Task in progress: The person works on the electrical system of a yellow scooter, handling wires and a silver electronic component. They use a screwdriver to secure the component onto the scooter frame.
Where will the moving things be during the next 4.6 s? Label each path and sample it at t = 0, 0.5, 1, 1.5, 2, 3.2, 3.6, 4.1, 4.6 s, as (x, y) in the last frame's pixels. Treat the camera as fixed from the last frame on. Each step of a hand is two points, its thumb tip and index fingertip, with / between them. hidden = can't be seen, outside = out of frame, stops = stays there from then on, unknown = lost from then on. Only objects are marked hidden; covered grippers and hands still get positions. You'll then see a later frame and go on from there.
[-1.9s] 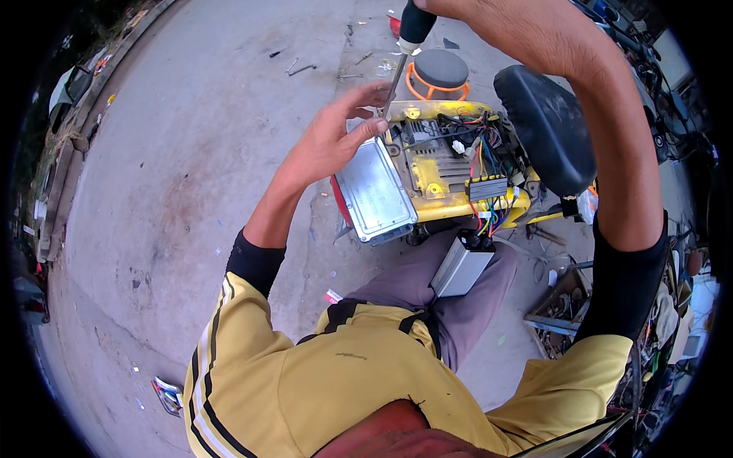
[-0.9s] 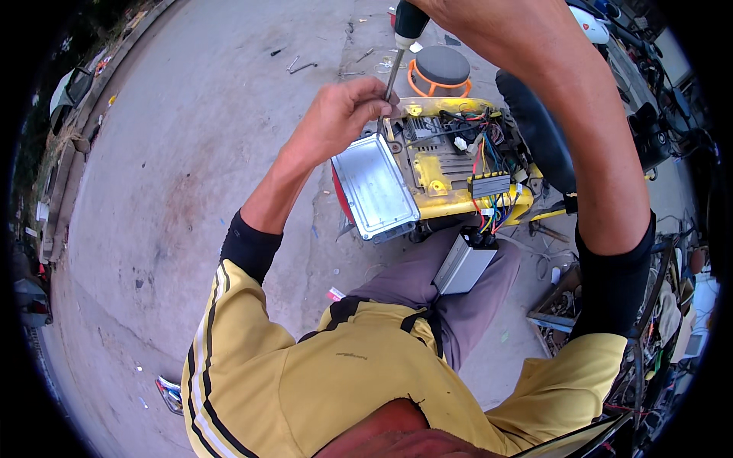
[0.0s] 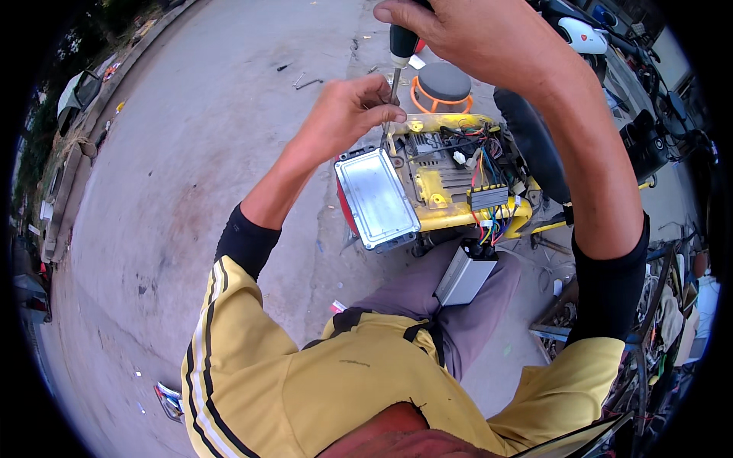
green-handled screwdriver: (400, 63) (399, 63) (399, 61) (401, 63) (400, 64) (411, 65) (476, 83) (504, 110) (522, 130)
left hand: (394, 113)/(390, 108) (391, 117)/(390, 105) (391, 115)/(388, 107) (398, 124)/(394, 111) (394, 129)/(388, 119) (378, 150)/(380, 142) (382, 146)/(376, 141) (373, 131)/(373, 127) (359, 133)/(364, 128)
right hand: (408, 8)/outside (394, 6)/outside (402, 7)/outside (397, 12)/outside (394, 26)/outside (435, 20)/outside (496, 26)/outside (528, 54)/(556, 5) (552, 76)/(585, 30)

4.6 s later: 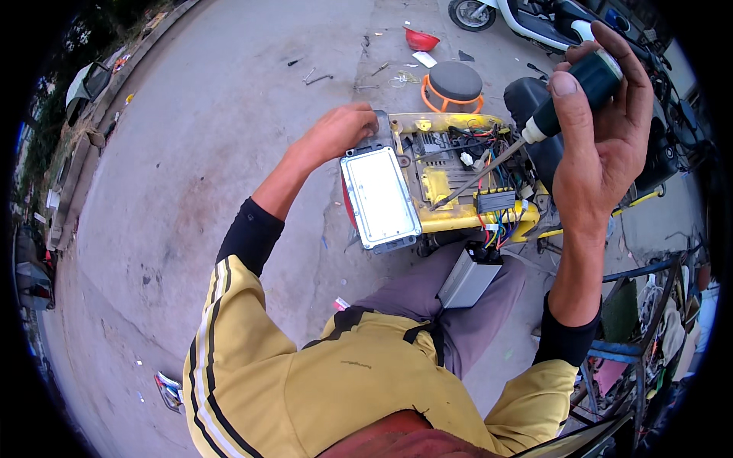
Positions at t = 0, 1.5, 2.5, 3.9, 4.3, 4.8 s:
green-handled screwdriver: (530, 134) (483, 131) (425, 132) (441, 126) (461, 141) (443, 134)
left hand: (365, 131)/(371, 126) (388, 222)/(396, 164) (379, 207)/(404, 174) (379, 204)/(394, 171) (381, 189)/(399, 166) (411, 187)/(428, 177)
right hand: (563, 78)/(598, 31) (529, 46)/(551, 6) (431, 82)/(451, 45) (405, 8)/(432, 36) (446, 94)/(502, 90) (477, 71)/(479, 40)

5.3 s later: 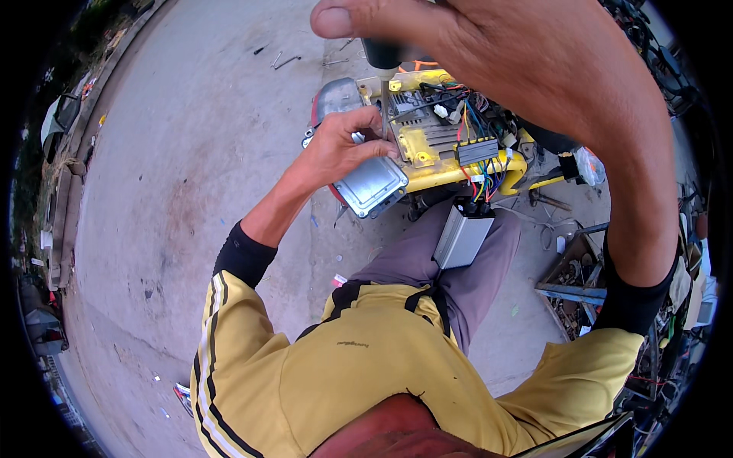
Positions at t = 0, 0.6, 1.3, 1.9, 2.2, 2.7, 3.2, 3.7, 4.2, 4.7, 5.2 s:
green-handled screwdriver: (385, 71) (398, 65) (344, 77) (401, 81) (402, 66) (424, 62) (422, 68) (423, 61) (453, 61) (531, 79) (548, 108)
left hand: (393, 151)/(392, 141) (393, 153)/(395, 143) (401, 147)/(379, 144) (384, 146)/(386, 143) (392, 141)/(397, 132) (397, 144)/(403, 134) (395, 145)/(399, 136) (401, 148)/(402, 136) (388, 158)/(378, 141) (392, 157)/(377, 147) (378, 136)/(376, 128)
right hand: (418, 28)/outside (420, 20)/outside (406, 10)/outside outside (439, 1)/outside (405, 4)/outside (420, 17)/outside (414, 2)/outside (485, 2)/outside (562, 39)/outside (579, 66)/(606, 20)

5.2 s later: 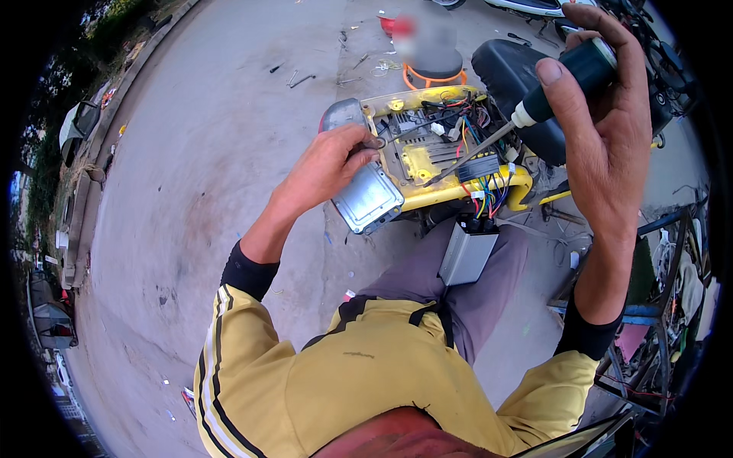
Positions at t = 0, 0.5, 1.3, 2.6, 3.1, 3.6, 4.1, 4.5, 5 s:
green-handled screwdriver: (521, 117) (535, 151) (532, 143) (421, 80) (405, 78) (369, 71) (371, 73) (384, 81) (394, 67)
left hand: (374, 157)/(372, 149) (374, 164)/(378, 159) (336, 117)/(343, 102) (362, 214)/(377, 152) stops
right hand: (550, 67)/(573, 12) (567, 107)/(592, 53) (578, 107)/(607, 54) outside outside outside outside outside outside

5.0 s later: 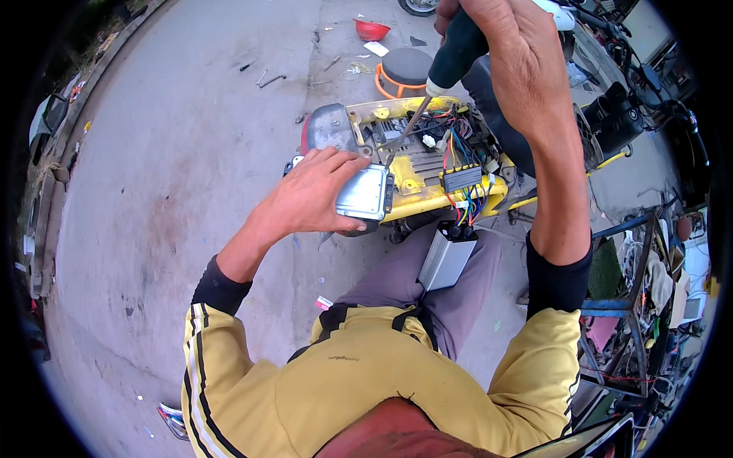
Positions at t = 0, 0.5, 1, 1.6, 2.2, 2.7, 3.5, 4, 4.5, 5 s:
green-handled screwdriver: (434, 88) (437, 97) (453, 98) (457, 98) (456, 107) (464, 110) (469, 105) (467, 115) (483, 123) (472, 118)
left hand: (355, 222)/(368, 159) (357, 224)/(371, 159) (359, 226)/(373, 158) (364, 223)/(365, 158) (366, 206)/(365, 157) (356, 197)/(364, 160) (363, 185)/(383, 151) (378, 165)/(389, 148) (387, 162)/(399, 156) (383, 159)/(386, 156)
right hand: outside/(463, 17) (445, 37)/(510, 60) (452, 33)/(503, 47) (429, 6)/(490, 39) outside/(488, 49) (471, 30)/(516, 78) (479, 37)/(499, 47) (470, 53)/(482, 48) (523, 66)/(516, 69) (533, 84)/(493, 49)

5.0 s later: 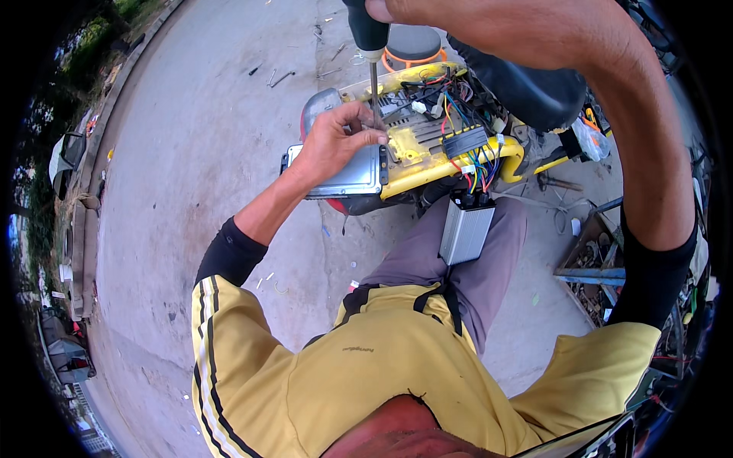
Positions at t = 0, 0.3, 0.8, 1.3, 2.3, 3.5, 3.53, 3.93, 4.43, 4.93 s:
green-handled screwdriver: (372, 56) (380, 49) (388, 47) (380, 52) (374, 46) (440, 42) (441, 37) (487, 74) (475, 90) (462, 61)
left hand: (377, 133)/(381, 129) (384, 133)/(388, 132) (383, 132)/(380, 130) (382, 131)/(385, 124) (388, 134)/(375, 132) (371, 140)/(371, 128) (372, 138)/(371, 129) (329, 106)/(332, 100) (320, 107)/(324, 100) (342, 190)/(350, 133)
right hand: outside outside outside outside (356, 3)/outside outside outside (509, 14)/outside (482, 36)/outside outside

